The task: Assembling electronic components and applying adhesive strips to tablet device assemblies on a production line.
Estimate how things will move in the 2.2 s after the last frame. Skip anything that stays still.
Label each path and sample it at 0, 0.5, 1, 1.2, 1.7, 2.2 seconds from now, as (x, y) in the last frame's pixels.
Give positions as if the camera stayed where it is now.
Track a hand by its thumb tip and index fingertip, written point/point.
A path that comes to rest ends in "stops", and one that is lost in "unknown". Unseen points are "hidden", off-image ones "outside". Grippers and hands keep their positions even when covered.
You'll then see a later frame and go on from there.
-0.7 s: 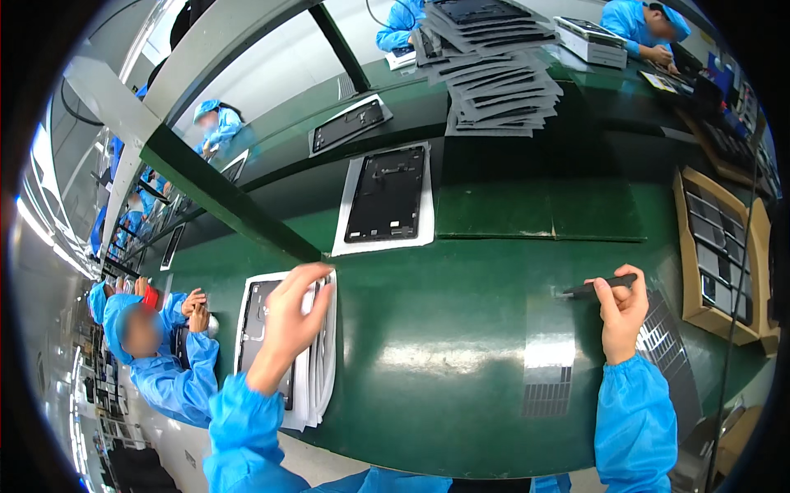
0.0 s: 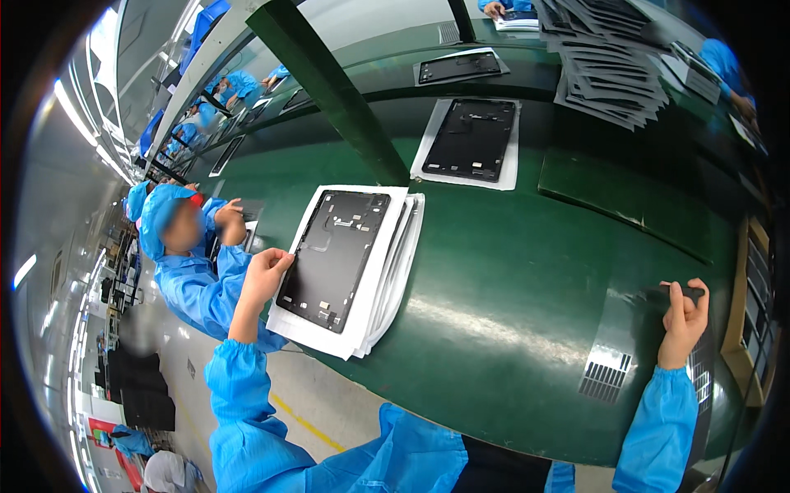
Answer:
black tablet back shell on white foam sheet: (333, 256) (328, 254) (407, 236) (519, 317) (535, 321) (535, 321)
black tweezers: (667, 292) (666, 297) (685, 286) (676, 306) (656, 345) (656, 349)
left hand: (290, 255)/(288, 261) (285, 238)/(288, 240) (316, 294)/(330, 241) (460, 331)/(462, 294) (574, 374)/(590, 352) (606, 374)/(619, 346)
right hand: (678, 284)/(687, 279) (677, 287)/(686, 282) (679, 278)/(692, 276) (678, 302)/(691, 295) (647, 343)/(653, 335) (648, 351)/(654, 341)

